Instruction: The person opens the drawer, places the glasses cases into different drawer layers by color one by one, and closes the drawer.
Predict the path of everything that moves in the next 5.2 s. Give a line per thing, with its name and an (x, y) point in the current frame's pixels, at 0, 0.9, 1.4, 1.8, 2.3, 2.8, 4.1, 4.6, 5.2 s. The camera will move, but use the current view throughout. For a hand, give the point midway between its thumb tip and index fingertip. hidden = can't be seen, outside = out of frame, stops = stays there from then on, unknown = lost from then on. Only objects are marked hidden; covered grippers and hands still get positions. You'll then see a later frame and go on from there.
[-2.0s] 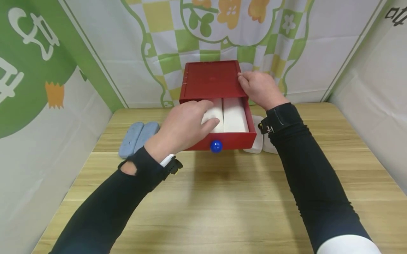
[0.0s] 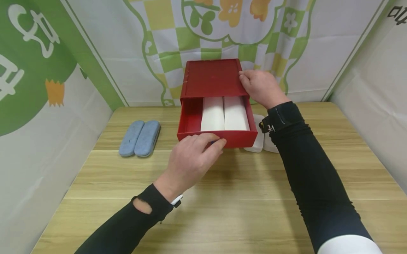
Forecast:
red drawer with blue knob: (218, 127) (217, 121) (217, 121) (217, 120) (216, 117) (216, 114) (216, 106) stops
left hand: (217, 146) (217, 137) unknown

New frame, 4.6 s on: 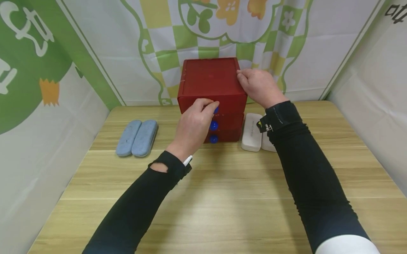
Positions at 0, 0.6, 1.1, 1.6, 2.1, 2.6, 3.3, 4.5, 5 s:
left hand: (210, 108) (211, 109) (207, 111) (203, 123) (209, 126) (211, 127) (211, 128) (212, 134) (212, 137)

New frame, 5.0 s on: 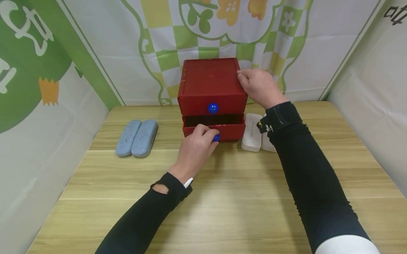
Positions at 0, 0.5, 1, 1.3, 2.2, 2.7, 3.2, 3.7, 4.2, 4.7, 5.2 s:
red drawer with blue knob: (214, 128) (214, 130) (214, 130) (214, 131) (214, 133) (214, 134) (215, 135) (215, 136) (215, 137) stops
left hand: (212, 137) (213, 140) (213, 142) (213, 143) (214, 149) (213, 151) (214, 152) (214, 153) (215, 156) (214, 159) (213, 163)

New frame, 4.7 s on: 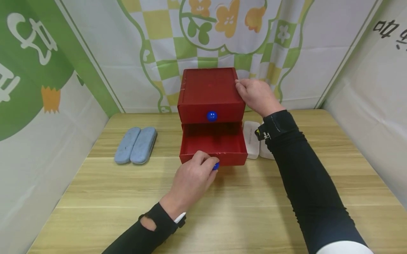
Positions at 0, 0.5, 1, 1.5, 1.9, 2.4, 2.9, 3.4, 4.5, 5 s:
left hand: (213, 165) (212, 169) (213, 173) (213, 175) (214, 176) (213, 176) (213, 177) (213, 168) (173, 88) (182, 88)

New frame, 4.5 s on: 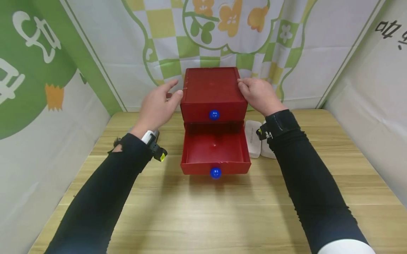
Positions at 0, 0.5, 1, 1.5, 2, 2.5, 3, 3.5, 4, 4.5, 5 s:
pale pinkish-white glasses case: (253, 139) (253, 139) (253, 139) (253, 139) (253, 139) (253, 139) (252, 139) (251, 139) (251, 140) (253, 138) (264, 122)
left hand: (176, 87) (184, 87) unknown
right hand: (232, 82) (232, 82) (236, 82) (256, 108) (256, 125) (242, 134) (244, 138) (244, 138) (243, 139) (244, 135) (257, 119)

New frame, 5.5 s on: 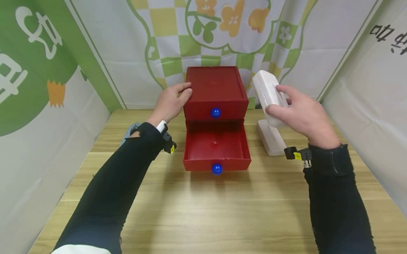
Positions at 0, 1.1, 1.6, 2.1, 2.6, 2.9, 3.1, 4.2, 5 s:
pale pinkish-white glasses case: (271, 98) (214, 138) (210, 139) (206, 139) (200, 139) stops
right hand: (264, 98) (209, 137) (202, 137) (198, 137) (195, 140) stops

